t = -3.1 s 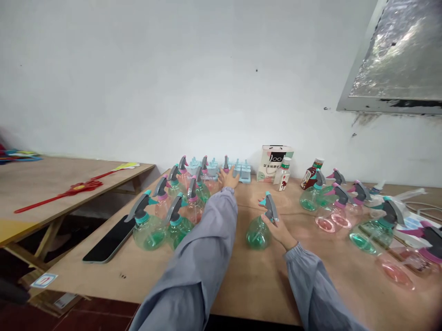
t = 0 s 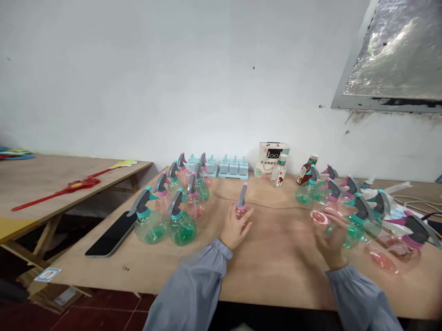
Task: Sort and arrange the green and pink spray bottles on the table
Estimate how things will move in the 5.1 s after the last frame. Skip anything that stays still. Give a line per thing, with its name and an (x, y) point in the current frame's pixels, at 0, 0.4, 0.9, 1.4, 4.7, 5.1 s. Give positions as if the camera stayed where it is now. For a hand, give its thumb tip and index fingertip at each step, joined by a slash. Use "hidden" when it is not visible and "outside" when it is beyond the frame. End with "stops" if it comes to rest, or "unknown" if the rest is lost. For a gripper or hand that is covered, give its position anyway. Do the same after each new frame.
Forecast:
pink spray bottle: (241, 210) (256, 224) (257, 227) (260, 231) (371, 253) (371, 253)
green spray bottle: (180, 223) (180, 223) (180, 223) (226, 216) (253, 227) (251, 228)
pink spray bottle: (193, 202) (193, 202) (193, 202) (193, 202) (194, 196) (221, 204)
left hand: (248, 222)/(252, 210) (257, 246)/(265, 236) (189, 217)/(173, 202) (231, 216)/(223, 202) (202, 204)/(189, 194) (226, 213)/(217, 202)
right hand: (298, 221)/(305, 210) (249, 211)/(255, 195) (260, 203)/(257, 201) (268, 200)/(261, 203) (259, 203)/(255, 197) (260, 203)/(253, 198)

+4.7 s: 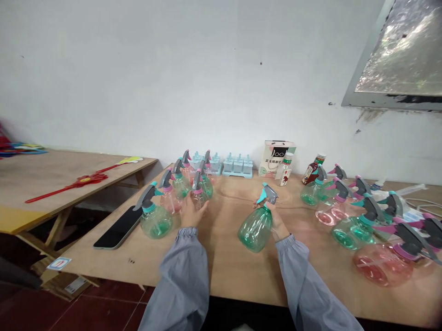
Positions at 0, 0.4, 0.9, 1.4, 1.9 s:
green spray bottle: (257, 225) (256, 227) (257, 229) (264, 222) (288, 212)
pink spray bottle: (198, 193) (225, 202) (229, 204) stops
left hand: (207, 201)/(193, 191) (230, 211)/(221, 199) (234, 214)/(224, 201) stops
right hand: (264, 202)/(259, 195) (265, 202)/(257, 196) (264, 206)/(257, 202) (271, 199)/(266, 198) (285, 204)/(294, 197)

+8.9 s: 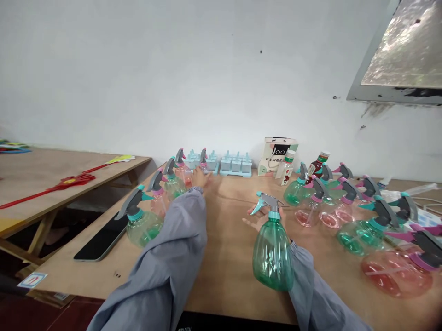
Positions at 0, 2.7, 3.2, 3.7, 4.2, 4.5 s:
green spray bottle: (272, 248) (341, 242) stops
pink spray bottle: (204, 168) (236, 213) (256, 227) (255, 231) (252, 233) (250, 238)
green spray bottle: (143, 223) (143, 223) (143, 223) (165, 218) (209, 204) (207, 204)
left hand: (212, 173)/(200, 166) (238, 222)/(232, 206) (198, 218)/(181, 204) (176, 217)/(159, 212) (214, 208)/(204, 197) (213, 205)/(200, 197)
right hand: (277, 206)/(258, 209) (288, 229)/(293, 215) (251, 205)/(252, 194) (259, 207)/(260, 204) (262, 207)/(263, 206) (262, 211)/(263, 208)

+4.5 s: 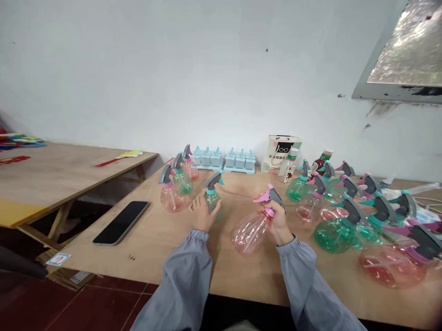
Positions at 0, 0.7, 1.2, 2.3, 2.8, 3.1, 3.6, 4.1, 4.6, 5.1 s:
pink spray bottle: (253, 228) (256, 233) hidden (362, 260) stops
green spray bottle: (212, 197) (213, 198) (213, 199) (223, 205) (248, 218) (253, 222) (258, 219) (256, 227) stops
pink spray bottle: (171, 194) (171, 194) (171, 194) (171, 194) (171, 194) (166, 190) (213, 195) (219, 196) stops
left hand: (218, 199)/(206, 191) (219, 201)/(207, 192) (219, 201)/(208, 192) (218, 204)/(216, 197) (237, 212)/(234, 206) (180, 187)/(160, 183) (218, 198)/(210, 194) (223, 201)/(215, 197) stops

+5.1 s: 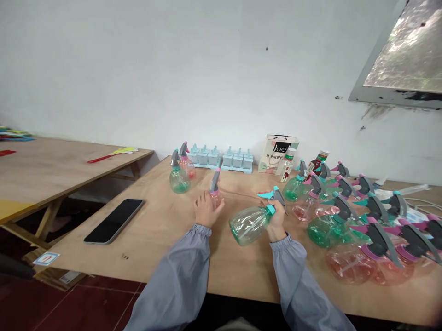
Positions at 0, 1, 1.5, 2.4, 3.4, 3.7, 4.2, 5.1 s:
green spray bottle: (253, 222) (270, 205) (274, 184) (274, 180) stops
pink spray bottle: (215, 195) (216, 194) (216, 193) (249, 215) (253, 224) (248, 224) (249, 221) (281, 209)
green spray bottle: (179, 177) (179, 177) (179, 177) (179, 177) (221, 195) stops
left hand: (220, 200)/(211, 194) (221, 200)/(211, 193) (220, 199)/(211, 193) (236, 209)/(227, 190) (228, 204)/(213, 191) stops
right hand: (269, 200)/(267, 197) (265, 202)/(277, 195) (262, 190)/(280, 188) (245, 202)/(247, 192) (261, 198)/(257, 200) (261, 201)/(256, 202) (264, 199)/(258, 201) (281, 191)/(287, 189)

